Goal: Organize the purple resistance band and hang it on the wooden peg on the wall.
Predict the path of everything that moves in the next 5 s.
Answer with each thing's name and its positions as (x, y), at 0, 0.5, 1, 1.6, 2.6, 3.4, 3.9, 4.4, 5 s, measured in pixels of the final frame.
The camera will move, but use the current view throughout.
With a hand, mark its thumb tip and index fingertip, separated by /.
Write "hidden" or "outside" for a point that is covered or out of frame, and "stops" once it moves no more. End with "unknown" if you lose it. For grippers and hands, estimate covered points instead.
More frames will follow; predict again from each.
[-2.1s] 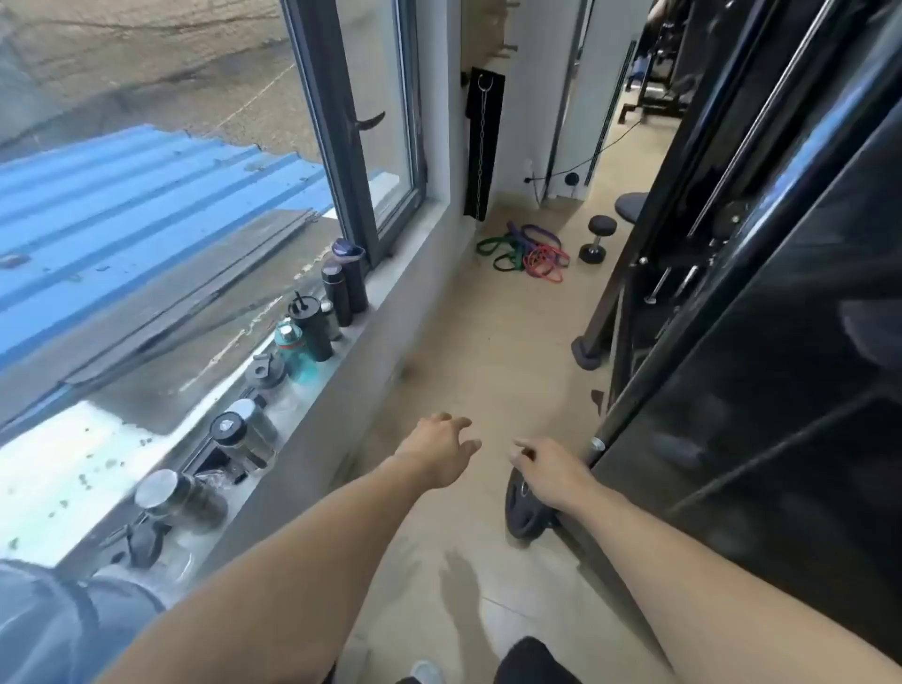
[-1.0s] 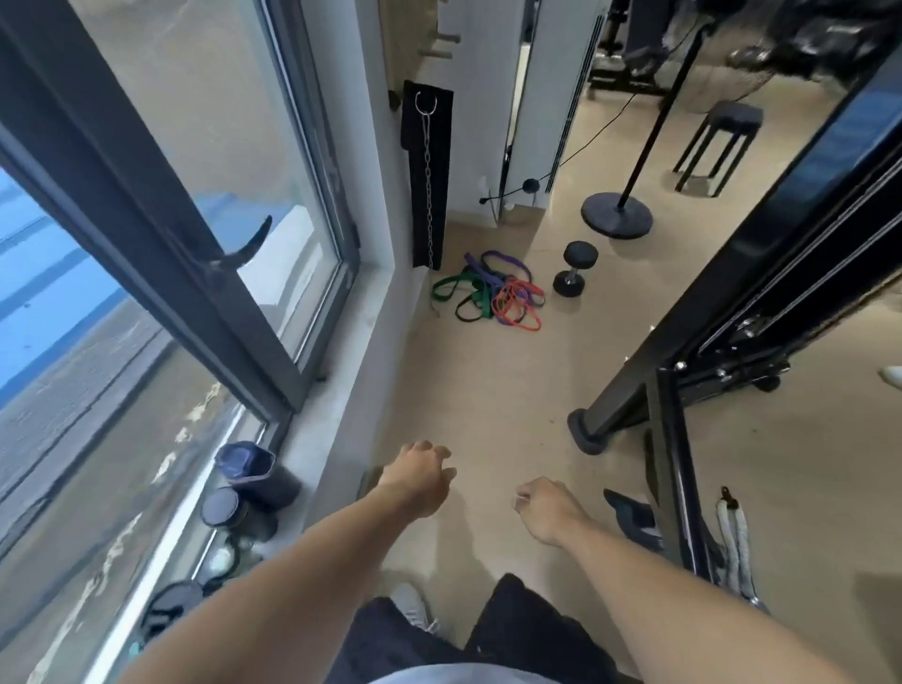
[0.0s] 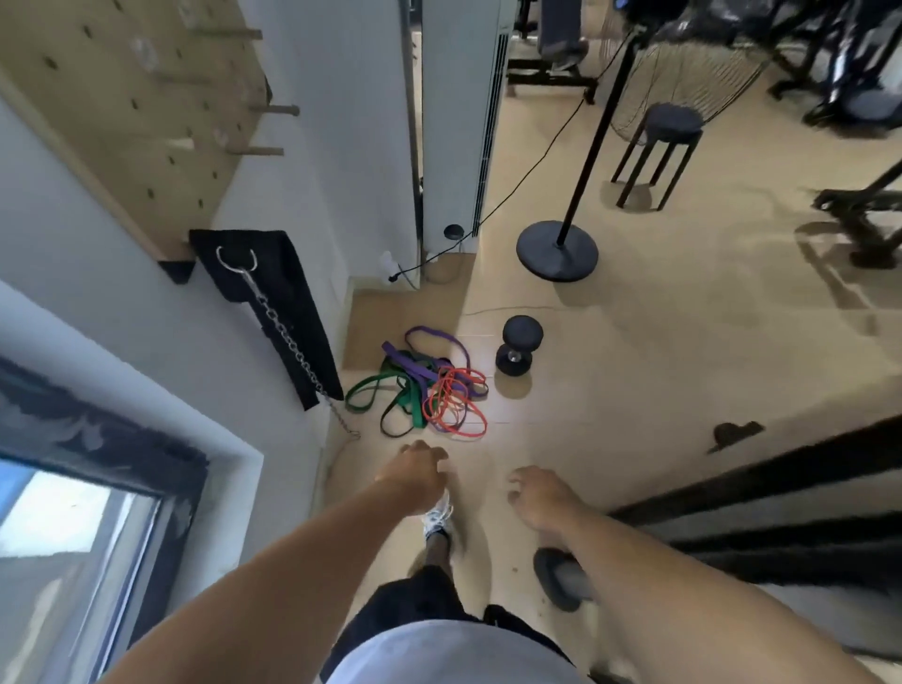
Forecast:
purple resistance band: (420, 362) (420, 362) (420, 362) (420, 362) (420, 362) (420, 362) (414, 388) (384, 348) (399, 350)
green resistance band: (388, 399) (388, 399) (388, 399) (388, 399) (388, 399) (388, 399) (382, 383) (391, 348) (398, 353)
black resistance band: (399, 413) (399, 413) (399, 413) (399, 413) (399, 413) (399, 413) (422, 376) (405, 357) (419, 359)
left hand: (446, 470)/(443, 452) (496, 309)/(493, 316) (520, 266)/(515, 274) (488, 285)/(486, 299) (428, 305)/(421, 318) (417, 379)/(412, 398) (422, 371)/(411, 389) (407, 349)/(394, 364) (403, 353)/(381, 366)
right hand: (514, 494)/(513, 479) (534, 323)/(538, 326) (573, 248)/(568, 255) (506, 231)/(500, 239) (410, 299)/(406, 308) (427, 375)/(415, 396) (407, 377)/(402, 382) (356, 340)/(350, 342) (378, 345)/(373, 357)

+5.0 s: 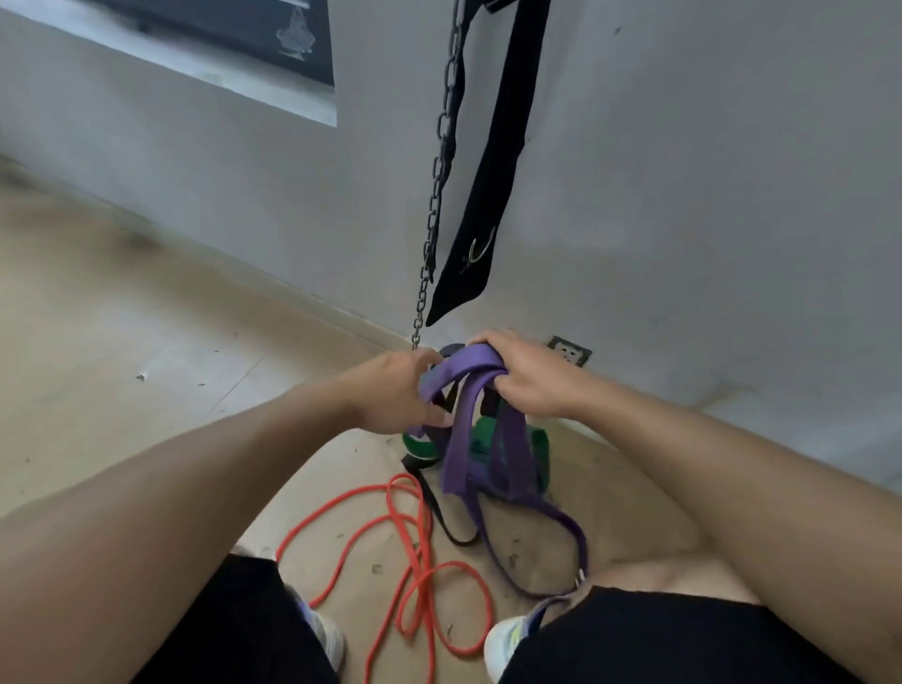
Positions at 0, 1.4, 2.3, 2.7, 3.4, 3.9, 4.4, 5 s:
purple resistance band: (472, 423) (520, 354) (487, 353) (488, 349) (502, 317) (540, 341) (549, 319) (541, 296)
green resistance band: (486, 448) (522, 403) (466, 362) (469, 385) (475, 415) stops
black resistance band: (448, 494) (483, 428) (481, 433) (481, 463) stops
left hand: (451, 418)/(440, 364) (466, 349)/(457, 324) (471, 319)/(445, 327) (458, 292)/(442, 309) (494, 272)/(518, 334) (490, 381)/(501, 346) (500, 372)/(504, 330) (516, 349)/(493, 330)
right hand: (498, 374)/(472, 356) (483, 331)/(485, 310) (507, 324)/(486, 309) (502, 356)/(481, 343) (483, 355)/(477, 309) (496, 367)/(504, 352) (509, 355)/(506, 324) (554, 251)/(545, 234)

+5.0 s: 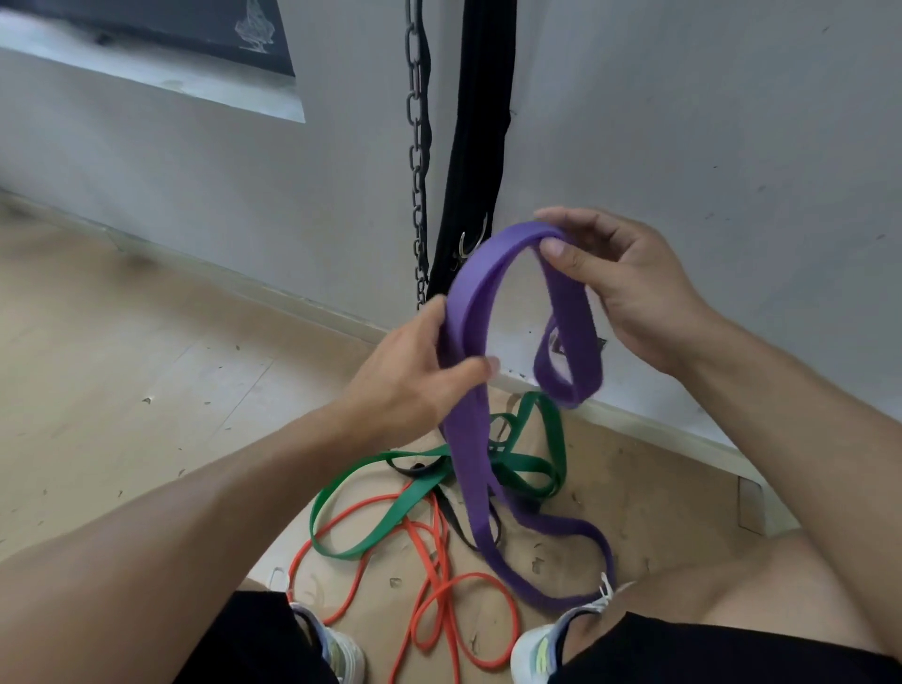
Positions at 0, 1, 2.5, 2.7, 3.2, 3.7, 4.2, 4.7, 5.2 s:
purple resistance band: (486, 338) (495, 386) (463, 380) (457, 398) (435, 389) (454, 368) (428, 446) (419, 481) (447, 442)
left hand: (507, 362)/(482, 340) (435, 295)/(390, 350) (466, 298)/(452, 332) (449, 280)/(468, 376) (446, 339)/(449, 335) (362, 339)/(351, 302) (446, 312)/(459, 400) (453, 319)/(450, 415) (465, 431)/(445, 400)
right hand: (539, 246)/(532, 223) (470, 347)/(454, 278) (488, 327)/(477, 293) (477, 347)/(472, 302) (441, 430)/(441, 403) (481, 382)/(477, 346) (442, 407)/(421, 426) (425, 475)/(381, 477) (457, 416)/(455, 372)

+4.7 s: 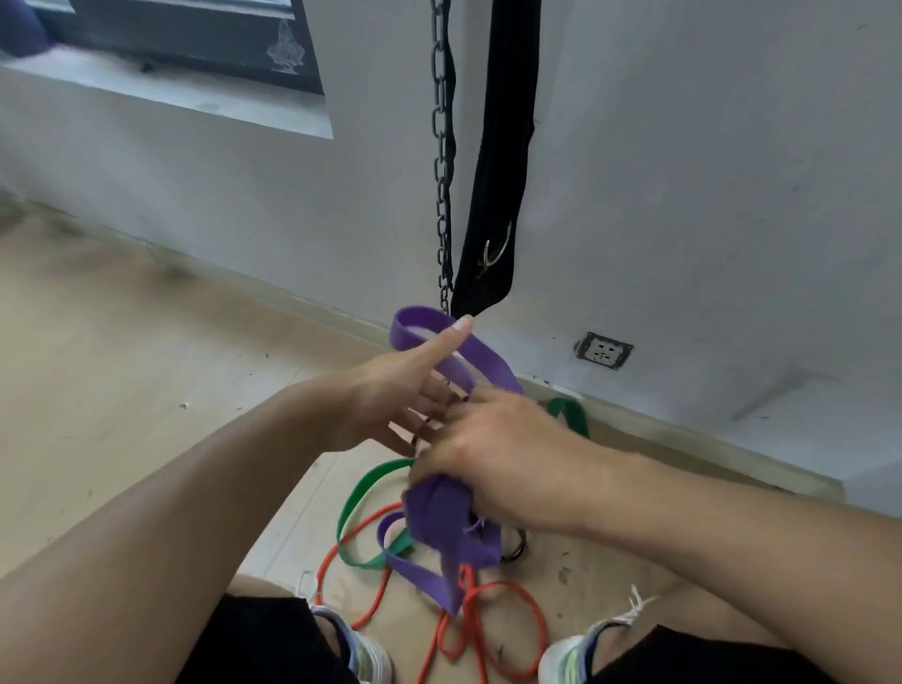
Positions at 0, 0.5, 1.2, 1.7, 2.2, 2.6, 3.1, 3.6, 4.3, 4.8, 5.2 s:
purple resistance band: (448, 487) (475, 448) (471, 445) (443, 449) (472, 431) (467, 375) (463, 323) (445, 399) (448, 347) (476, 284) (505, 320)
left hand: (481, 326)/(478, 421) (493, 437)/(473, 406) (404, 427)/(424, 446) (401, 456)/(427, 451) (493, 433)/(458, 400) (484, 384)/(477, 365) (458, 310)/(434, 288) (475, 329)/(452, 269) (374, 267)/(351, 237) (422, 334)/(396, 296) (471, 339)/(458, 320)
right hand: (454, 481)/(411, 482) (484, 422)/(483, 379) (509, 438)/(466, 394) (480, 414)/(469, 422) (483, 362)/(493, 356) (490, 307)/(489, 296) (579, 317)/(573, 313) (523, 370)/(544, 329) (457, 382)/(467, 337) (503, 279)/(505, 234) (536, 266)/(529, 224)

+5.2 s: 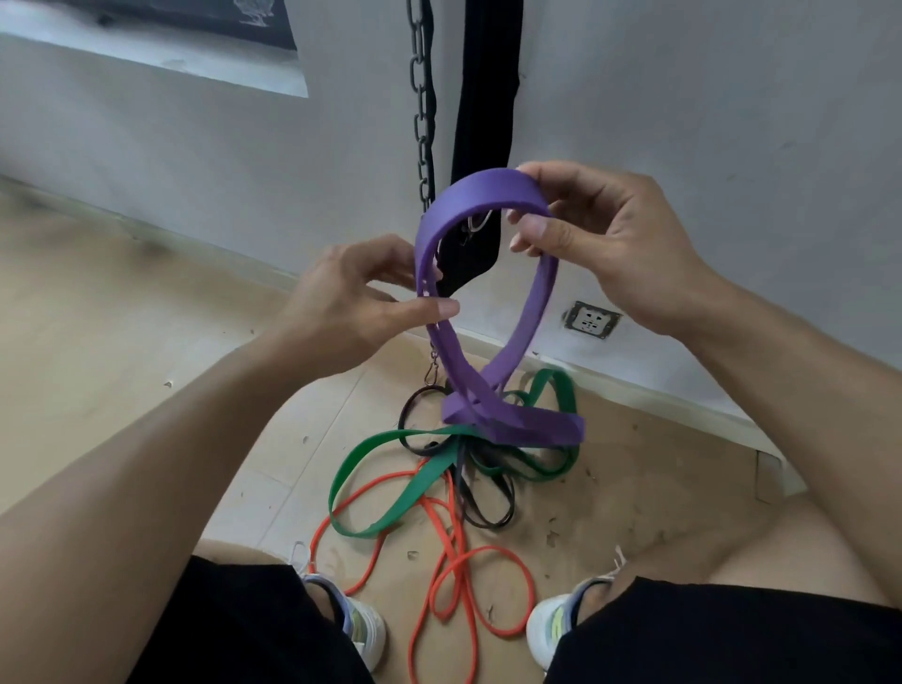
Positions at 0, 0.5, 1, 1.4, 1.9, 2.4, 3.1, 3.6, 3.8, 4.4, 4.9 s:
purple resistance band: (486, 282) (487, 279) (468, 288) (464, 325) (452, 339) (427, 305) (409, 292) (469, 367) (462, 386) (438, 353) (446, 319)
left hand: (452, 303)/(439, 284) (462, 283)/(446, 251) (457, 275)/(438, 238) (476, 288)/(453, 251) (478, 311)/(460, 268) (433, 239)/(414, 214) (301, 194)/(283, 201) (486, 409)/(479, 286) (468, 394)/(445, 353) (451, 336)/(430, 325) (440, 317)/(428, 302)
right hand: (517, 224)/(510, 179) (551, 227)/(536, 186) (497, 284)/(489, 235) (452, 326)/(444, 275) (426, 338)/(446, 260) (421, 393)/(422, 358) (454, 354)/(431, 317) (467, 362)/(452, 319) (459, 382)/(440, 340) (470, 354)/(442, 316) (490, 335)/(461, 299)

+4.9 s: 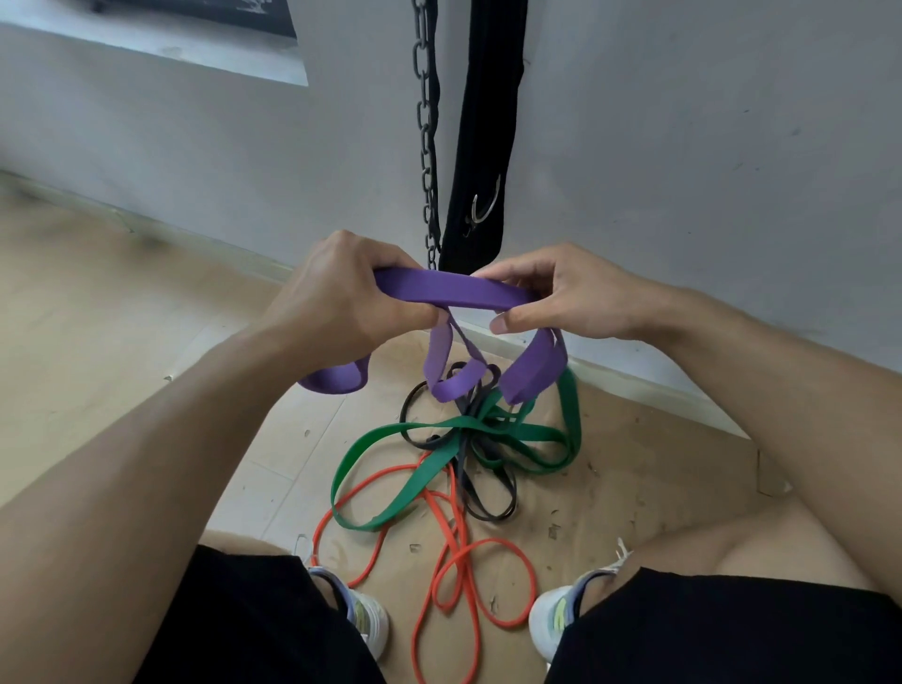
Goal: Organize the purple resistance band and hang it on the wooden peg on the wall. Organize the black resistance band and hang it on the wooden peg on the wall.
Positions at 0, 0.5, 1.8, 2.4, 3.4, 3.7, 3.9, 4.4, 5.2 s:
purple resistance band: (451, 310) (448, 326) (475, 288) hidden hidden hidden hidden hidden hidden
left hand: (445, 307)/(433, 292) (455, 303)/(441, 293) (483, 253)/(472, 208) unknown
right hand: (496, 326)/(466, 289) (480, 340)/(453, 296) (496, 243)/(507, 199) unknown

